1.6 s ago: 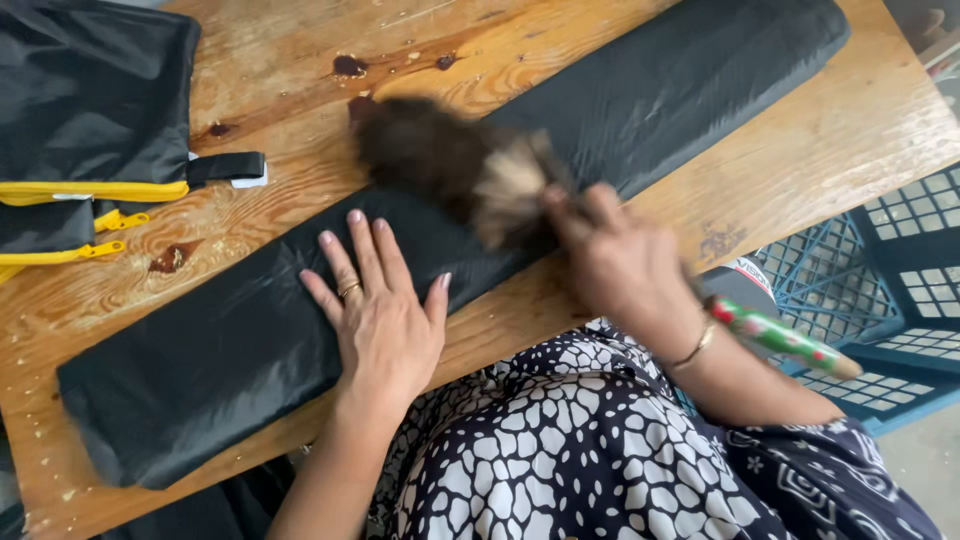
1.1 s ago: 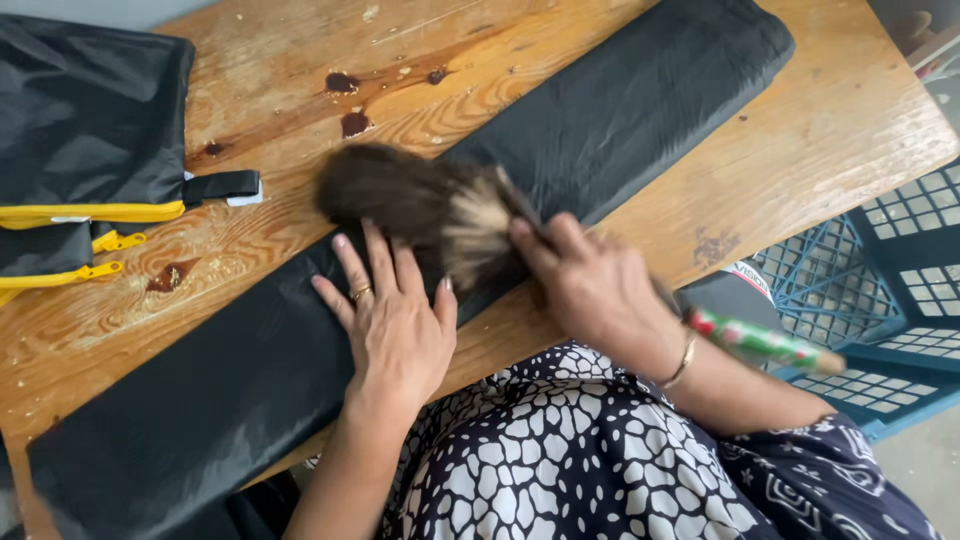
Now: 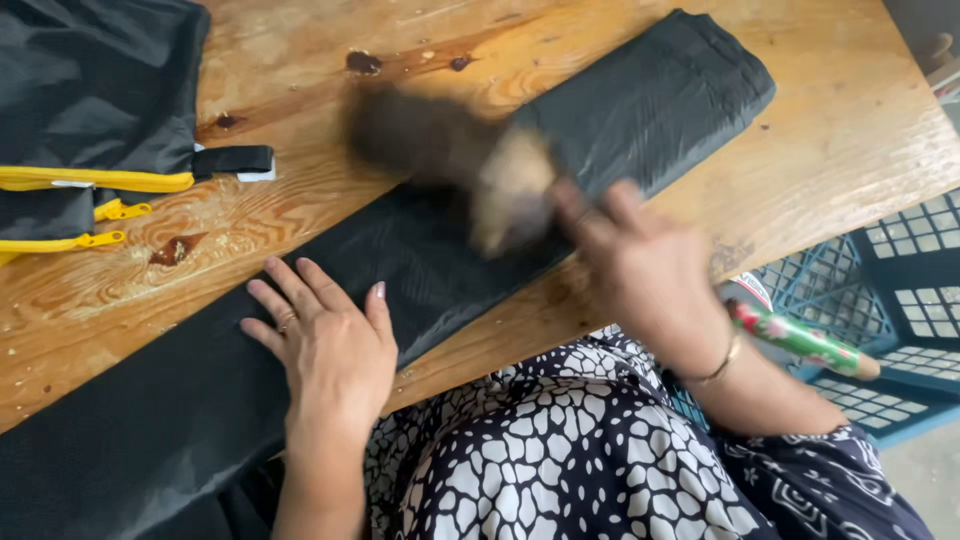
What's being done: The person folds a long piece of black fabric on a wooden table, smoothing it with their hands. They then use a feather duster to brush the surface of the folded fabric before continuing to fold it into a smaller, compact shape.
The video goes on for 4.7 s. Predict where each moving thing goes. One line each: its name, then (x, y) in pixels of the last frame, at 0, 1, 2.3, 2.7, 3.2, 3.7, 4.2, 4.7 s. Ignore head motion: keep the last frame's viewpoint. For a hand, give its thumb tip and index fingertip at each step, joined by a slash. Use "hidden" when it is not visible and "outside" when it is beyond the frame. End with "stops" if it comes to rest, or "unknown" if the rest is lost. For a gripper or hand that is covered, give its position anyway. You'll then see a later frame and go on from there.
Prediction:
long black fabric: (367, 293) (500, 212) (523, 191) (516, 210) (490, 186) (561, 183) (560, 200) (543, 210)
feather duster with green handle: (547, 210) (508, 242) (509, 30) (506, 31) (506, 31) (506, 31) (506, 27) (536, 31)
left hand: (377, 289)/(296, 265) (397, 283)/(276, 242) (379, 294)/(299, 211) (368, 307)/(301, 209) (298, 294)/(322, 285) (366, 329)/(372, 307) (382, 251)/(346, 210) (350, 229)/(340, 233)
right hand: (598, 241)/(560, 183) (553, 257)/(517, 223) (527, 35)/(538, 33) (551, 153)/(512, 105) (634, 151)/(629, 104) (623, 196)/(616, 203) (566, 53)/outside (576, 17)/outside

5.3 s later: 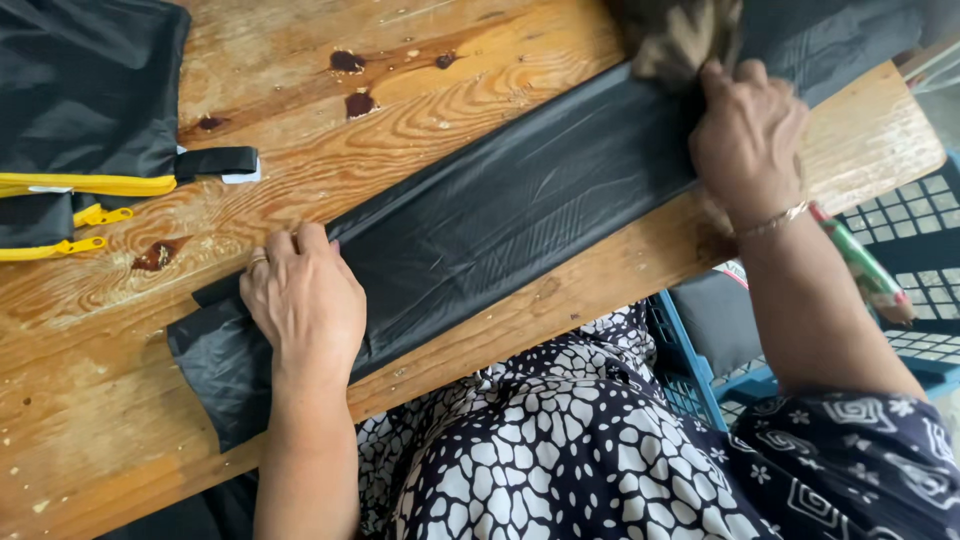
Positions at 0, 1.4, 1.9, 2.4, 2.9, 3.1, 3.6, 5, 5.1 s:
long black fabric: (540, 183) (507, 158) (507, 154) (472, 194) (450, 209) (450, 200) (437, 243) (454, 256) (453, 254)
feather duster with green handle: (720, 75) (556, 132) (665, 71) (618, 112) (619, 105) (712, 40) (717, 22) (436, 74) (436, 74)
left hand: (332, 245)/(313, 245) (372, 265)/(307, 233) (371, 266)/(277, 224) (350, 340)/(306, 305) (400, 283)/(341, 232) (404, 285)/(340, 235) (391, 330)/(334, 271) (338, 278)/(331, 271) (332, 276)/(328, 271)
right hand: (716, 90)/(708, 77) (599, 157)/(557, 121) (688, 107)/(665, 61) (635, 157)/(616, 96) (642, 133)/(615, 100) (717, 79)/(709, 13) (723, 36)/(717, 18) (560, 127)/(553, 118) (554, 121)/(546, 113)

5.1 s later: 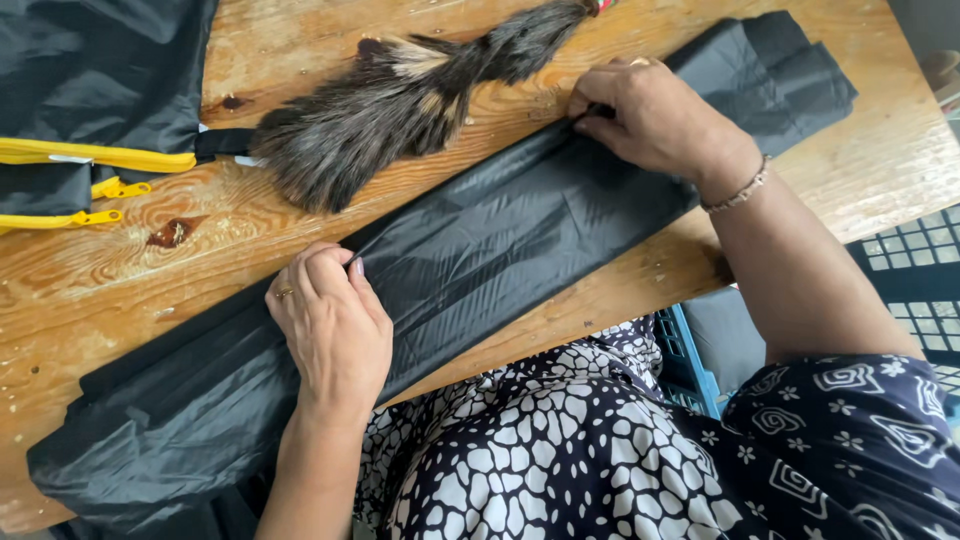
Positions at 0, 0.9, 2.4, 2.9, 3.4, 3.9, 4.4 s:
long black fabric: (473, 252) (480, 255) (490, 222) (480, 205) (474, 200) (473, 215) (473, 211)
left hand: (350, 266)/(346, 261) (353, 249)/(333, 254) (514, 235)/(474, 214) (560, 200)/(565, 163) (550, 207)/(555, 142) (593, 142)/(569, 108) (604, 170)/(594, 117)
right hand: (583, 124)/(576, 115) (622, 110)/(610, 108) (630, 263)/(549, 187) (642, 202)/(600, 161) (646, 188)/(706, 133) (677, 123)/(678, 122) (653, 113)/(670, 92)

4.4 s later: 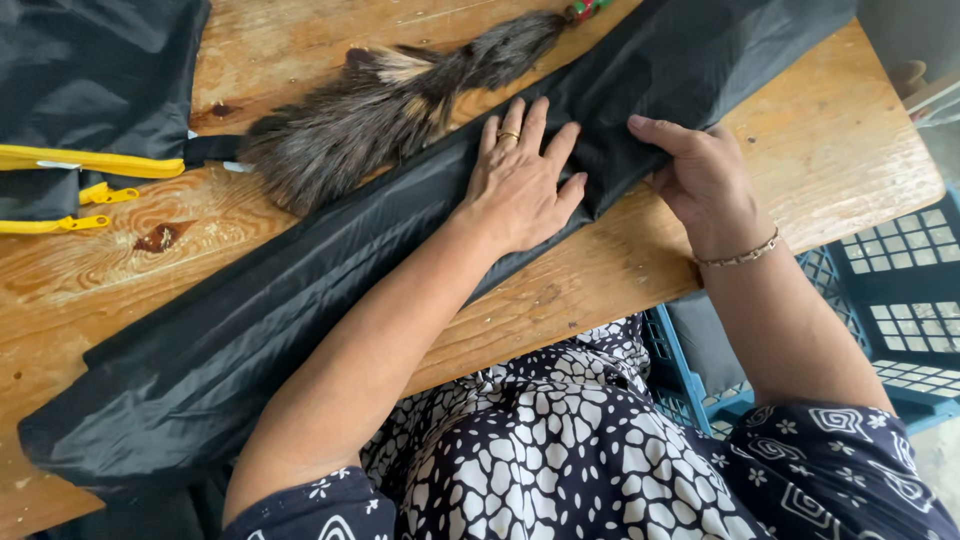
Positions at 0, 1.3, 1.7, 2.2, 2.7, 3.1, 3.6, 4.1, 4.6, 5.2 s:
long black fabric: (458, 218) (426, 254) (403, 259) (389, 261) (391, 270) (398, 272) (394, 273) (389, 272) stops
left hand: (584, 176)/(575, 126) (556, 120)/(554, 99) (520, 89)/(514, 55) (447, 114)/(465, 115) (472, 135)/(463, 145) (504, 136)/(492, 157) (490, 159)/(498, 154) (485, 159)/(486, 131) (482, 106)/(485, 134) (433, 153)/(449, 128)
right hand: (629, 122)/(645, 101) (625, 147)/(652, 177) (589, 169)/(572, 137) (576, 201)/(578, 118) (566, 200)/(552, 164) (589, 183)/(564, 153) (561, 207)/(524, 175) (587, 218)/(573, 160) (565, 208)/(577, 220) (559, 205)/(568, 226)

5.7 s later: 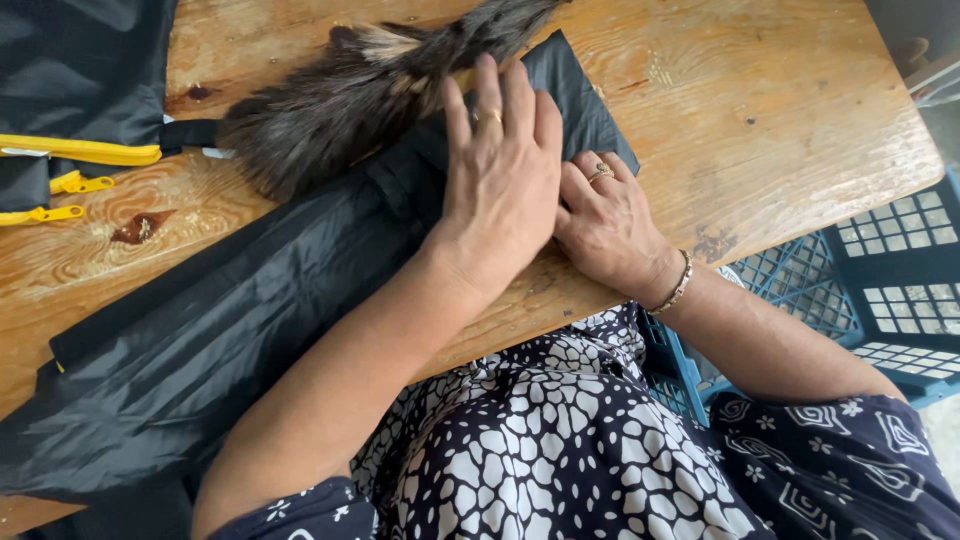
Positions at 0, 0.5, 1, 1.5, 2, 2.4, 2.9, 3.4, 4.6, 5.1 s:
long black fabric: (353, 262) (332, 270) (320, 275) (319, 276) (315, 276) (317, 278) (315, 281) (317, 280) (317, 271) (315, 272)
left hand: (543, 140)/(537, 92) (494, 208)/(472, 126) (485, 202)/(446, 131) (484, 205)/(450, 132) (483, 204)/(452, 130) (513, 233)/(464, 133) (552, 293)/(510, 224) (502, 280)/(511, 203) (512, 251)/(461, 178) (502, 247)/(454, 186)
right hand: (555, 189)/(564, 212) (521, 299)/(498, 202) (469, 183)/(466, 106) (499, 122)/(499, 71) (511, 81)/(562, 90) (532, 98)/(582, 99) (523, 105)/(577, 104) (526, 105)/(579, 105) (515, 107)/(564, 55) (509, 145)/(535, 62)

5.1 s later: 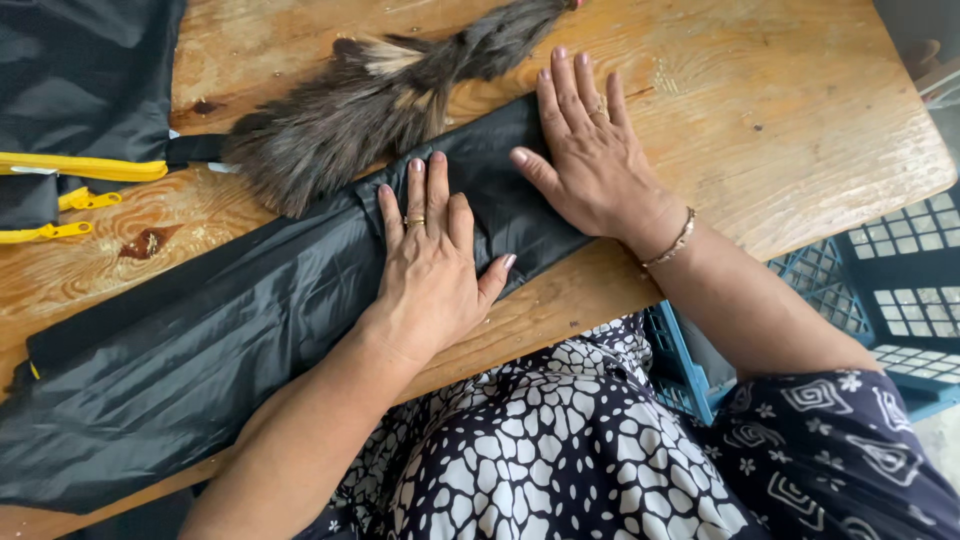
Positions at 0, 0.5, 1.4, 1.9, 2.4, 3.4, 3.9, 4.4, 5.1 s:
long black fabric: (322, 288) (322, 287) (321, 299) (374, 281) (379, 279) (367, 255) (354, 242) (338, 237) (372, 190)
left hand: (509, 258)/(459, 198) (467, 250)/(446, 207) (371, 229)/(330, 204) (433, 221)/(413, 183) (461, 225)/(432, 154) (424, 289)/(429, 260) (514, 330)/(491, 310) (288, 266)/(248, 246) (381, 251)/(350, 235)
right hand: (515, 156)/(540, 72) (466, 225)/(458, 155) (424, 310)/(417, 231) (462, 326)/(457, 248) (465, 329)/(458, 245) (459, 277)/(437, 234) (472, 256)/(452, 212) (462, 276)/(447, 227) (457, 297)/(393, 265)

